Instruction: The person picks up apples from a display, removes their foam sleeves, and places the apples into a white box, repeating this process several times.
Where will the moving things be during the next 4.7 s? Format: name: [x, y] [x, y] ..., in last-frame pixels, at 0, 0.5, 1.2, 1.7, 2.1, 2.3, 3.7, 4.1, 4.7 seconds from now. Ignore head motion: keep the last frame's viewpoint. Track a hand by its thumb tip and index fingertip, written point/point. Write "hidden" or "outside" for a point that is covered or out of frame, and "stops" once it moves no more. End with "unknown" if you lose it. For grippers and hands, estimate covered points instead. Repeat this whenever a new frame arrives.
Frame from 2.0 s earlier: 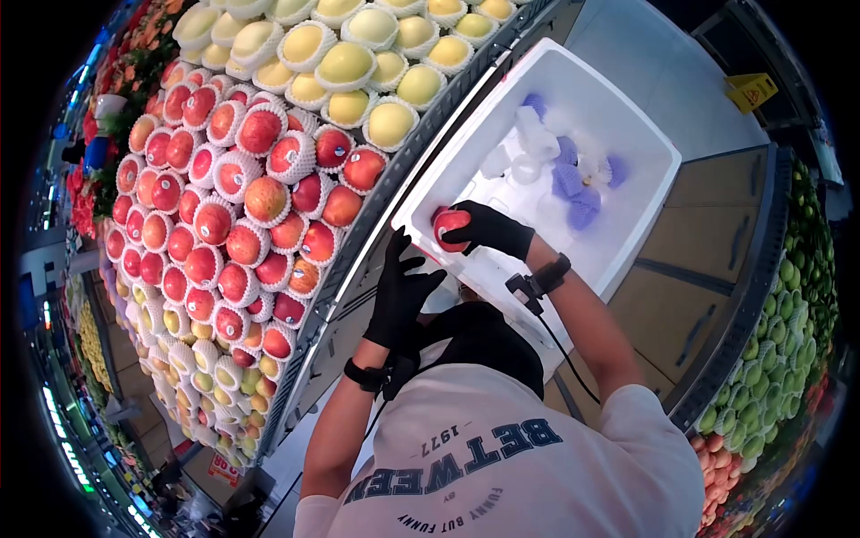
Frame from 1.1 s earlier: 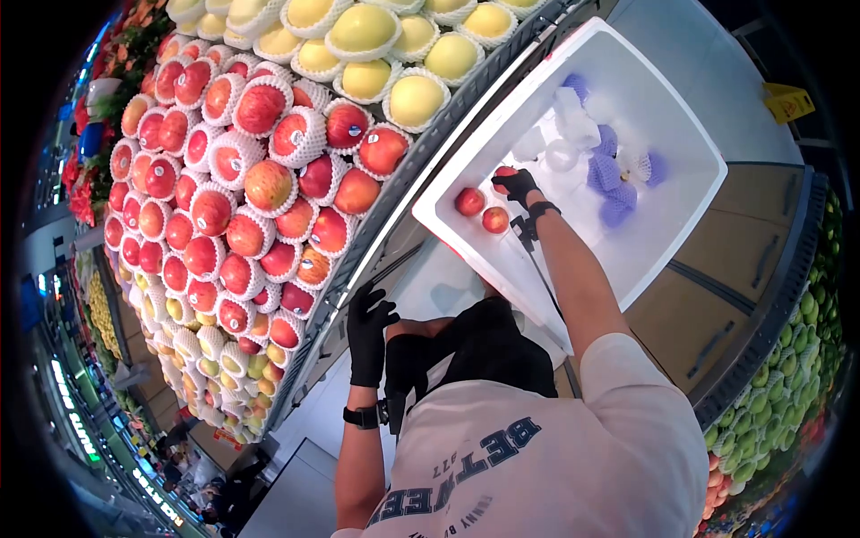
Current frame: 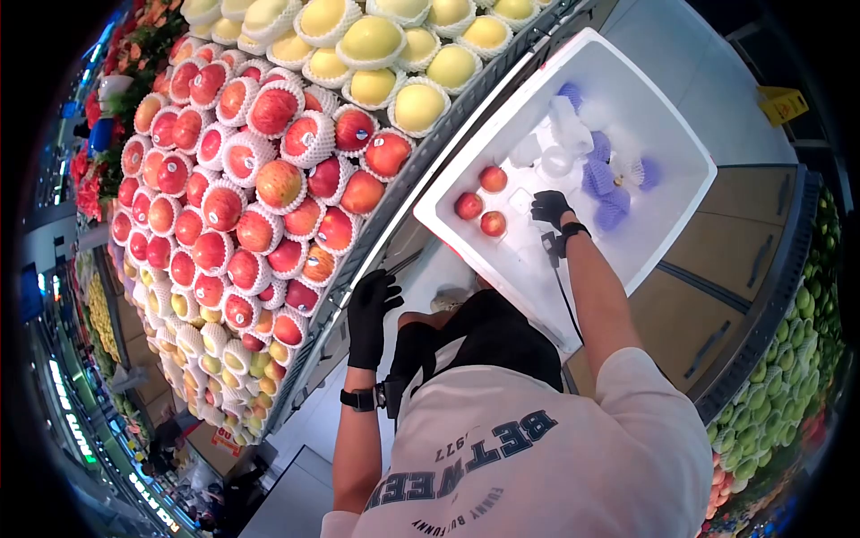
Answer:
left hand: [382, 285]/[386, 274] [343, 279]/[354, 303] [299, 305]/[308, 324] [259, 314]/[265, 330] [235, 330]/[244, 347] [231, 335]/[240, 351] [210, 343]/[225, 350] [206, 352]/[217, 361] [197, 355]/[209, 363]
right hand: [532, 200]/[530, 199] [559, 208]/[565, 215] [561, 219]/[566, 221] [530, 218]/[543, 230] [481, 201]/[487, 220] [444, 192]/[446, 216] [140, 140]/[131, 118] [152, 136]/[131, 117] [142, 126]/[129, 101]

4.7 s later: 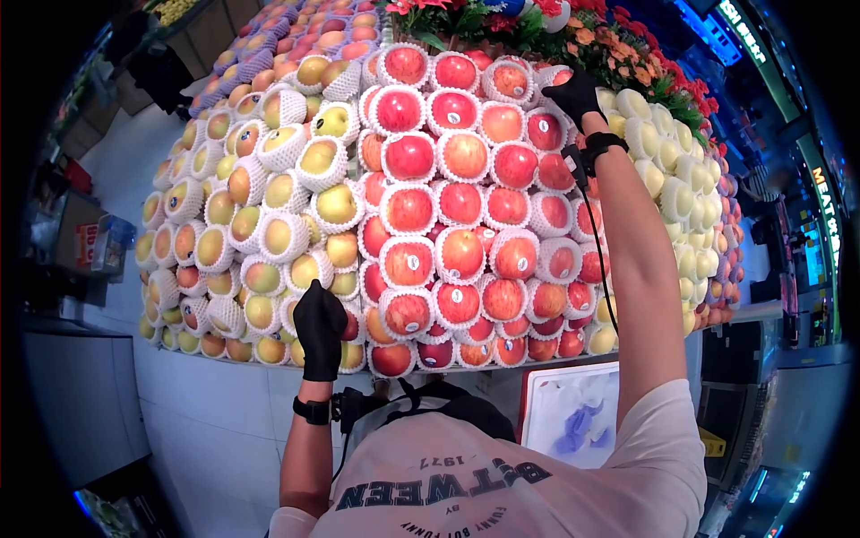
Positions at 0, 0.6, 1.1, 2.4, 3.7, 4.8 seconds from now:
red-yellow apple: [559, 83] [576, 145] [493, 257] [473, 285] [457, 346] [507, 373]
white foam net sleeve: [552, 82] [566, 143] [483, 251] [476, 278] [517, 324] [553, 416]
left hand: [315, 284]/[324, 313] [336, 275]/[347, 301] [428, 278]/[436, 255] [459, 321]/[446, 269] [464, 380]/[461, 321] [501, 382]/[505, 375]
right hand: [541, 90]/[565, 63] [556, 159]/[585, 120] [477, 284]/[508, 225] [491, 303]/[492, 279] [520, 359]/[528, 336] [568, 430]/[563, 431]

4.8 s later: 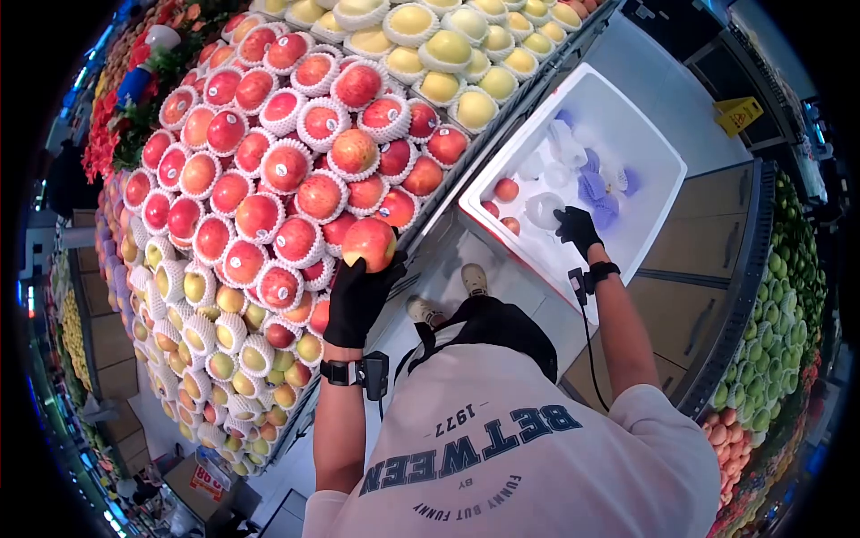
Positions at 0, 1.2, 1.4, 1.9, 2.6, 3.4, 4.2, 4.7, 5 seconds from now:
red-yellow apple: [368, 243] [517, 217] [535, 219] [577, 204] [543, 209] [530, 200] stops
white foam net sleeve: [543, 210] [624, 195] stops
left hand: [352, 262]/[382, 243] [531, 236]/[507, 204] [532, 243]/[513, 207] [447, 246]/[447, 245] [428, 257]/[434, 260] [425, 269]/[430, 271] [433, 249]/[439, 259] [389, 246]/[399, 269] [376, 254]/[383, 277]
right hand: [555, 210]/[556, 216] [526, 223]/[508, 204] [533, 231]/[518, 208] [569, 211]/[569, 198] [532, 207]/[542, 210] [519, 208]/[538, 192] [547, 226]/[550, 225] [574, 207]/[574, 204] [574, 206]/[574, 198]

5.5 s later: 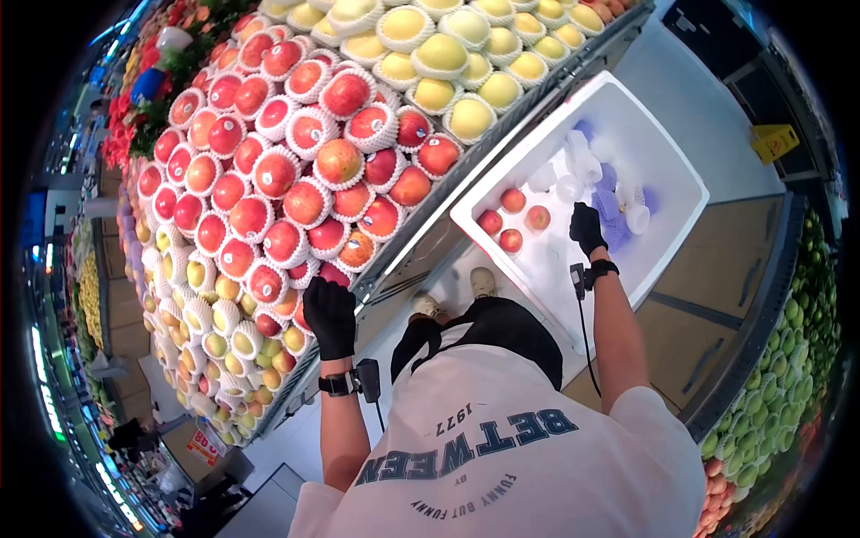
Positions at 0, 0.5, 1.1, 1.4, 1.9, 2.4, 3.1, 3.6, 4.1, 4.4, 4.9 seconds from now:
red streaked apple: hidden [185, 107] [185, 107] [185, 107] [185, 107] [185, 107] [177, 108] [190, 140] [217, 280] [221, 296] [235, 292]
white foam net sleeve: hidden [186, 108] [186, 108] [186, 108] [186, 108] [186, 108] [177, 113] [191, 148] [216, 283] [221, 293] [235, 289]
left hand: [315, 280]/[322, 299] [289, 275]/[296, 292] [241, 291]/[248, 309] [222, 304]/[230, 321] [211, 314]/[220, 326] [210, 321]/[218, 326] [218, 325]/[217, 336] [216, 322]/[216, 320] [211, 305]/[216, 279] [212, 317]/[215, 290] [216, 308]/[228, 288]
right hand: [572, 219]/[573, 212] [567, 209]/[565, 202] [487, 164]/[496, 175] [412, 152]/[413, 167] [249, 103]/[252, 101] [175, 116]/[174, 95] [180, 124]/[172, 97] [197, 157]/[174, 128] [228, 298]/[193, 261] [225, 301]/[214, 262] [233, 290]/[233, 265]

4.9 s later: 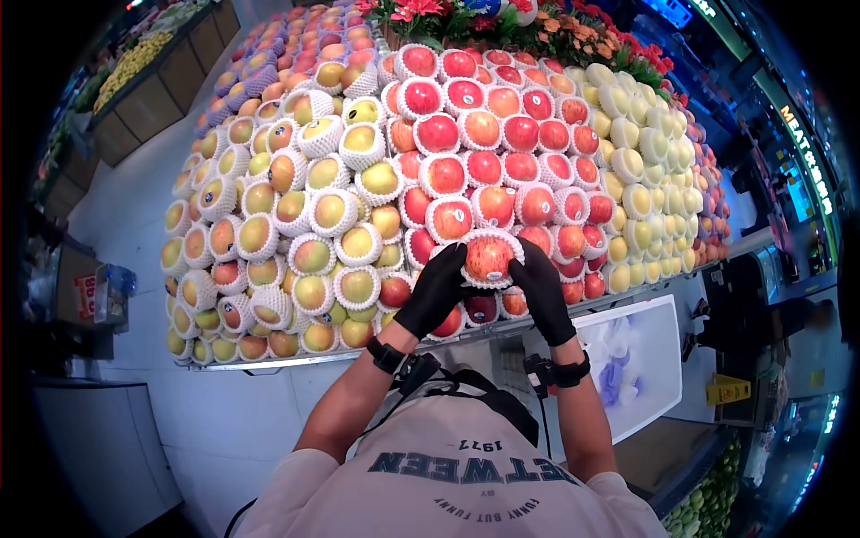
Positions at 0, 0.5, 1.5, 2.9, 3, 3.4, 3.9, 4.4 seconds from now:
red streaked apple: [489, 258] [525, 278] [567, 312] [590, 321] [587, 319] [593, 324] [574, 339] [594, 358]
white foam net sleeve: [489, 256] [521, 273] [551, 308] [589, 297] [589, 298] [596, 317] [602, 369] [634, 368]
left hand: [460, 250]/[478, 247] [512, 268]/[516, 262] [558, 300]/[560, 297] [600, 337]/[584, 300] [600, 334]/[581, 304] [599, 343]/[594, 325] [576, 365]/[580, 344] [604, 360]/[593, 351]
right hand: [512, 262]/[513, 241] [555, 276]/[545, 262] [573, 328]/[573, 306] [619, 317]/[612, 305] [619, 319]/[613, 307] [636, 324]/[622, 320] [618, 379]/[612, 380] [629, 373]/[622, 366]

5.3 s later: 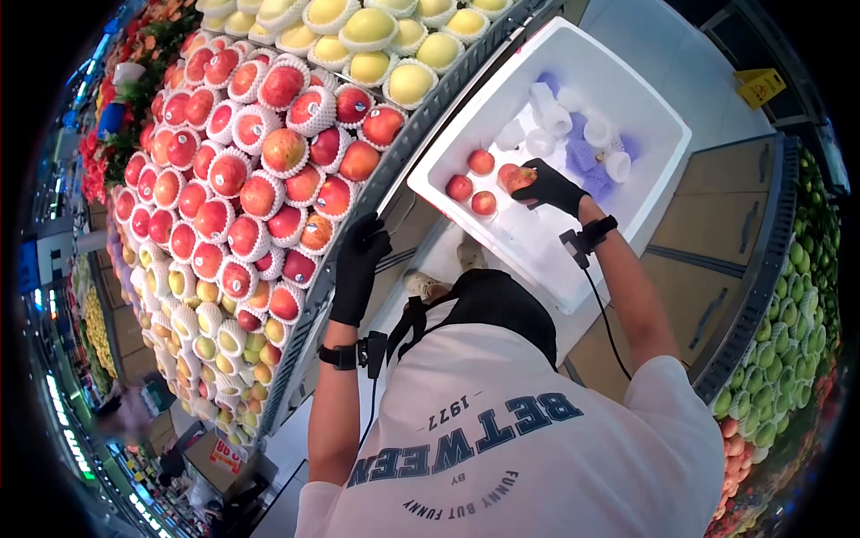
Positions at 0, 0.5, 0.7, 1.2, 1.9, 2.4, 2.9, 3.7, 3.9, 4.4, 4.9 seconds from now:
red streaked apple: [521, 180] [523, 216] [523, 225] [515, 233] [514, 233] [534, 207] [529, 157] [511, 132] [506, 130] stops
left hand: [385, 240]/[379, 218] [365, 266]/[367, 253] [363, 269]/[365, 257] [370, 270]/[373, 260] [377, 266]/[380, 257] [374, 266]/[378, 258] [372, 271]/[376, 264] [370, 261]/[374, 256] unknown
right hand: [514, 194]/[518, 173] [518, 226]/[526, 211] [519, 236]/[522, 223] [521, 241]/[505, 222] [518, 243]/[505, 223] [528, 212]/[535, 197] [521, 166]/[532, 148] [503, 139]/[514, 121] [502, 137]/[510, 117] [495, 140]/[508, 119] [521, 159]/[523, 163]

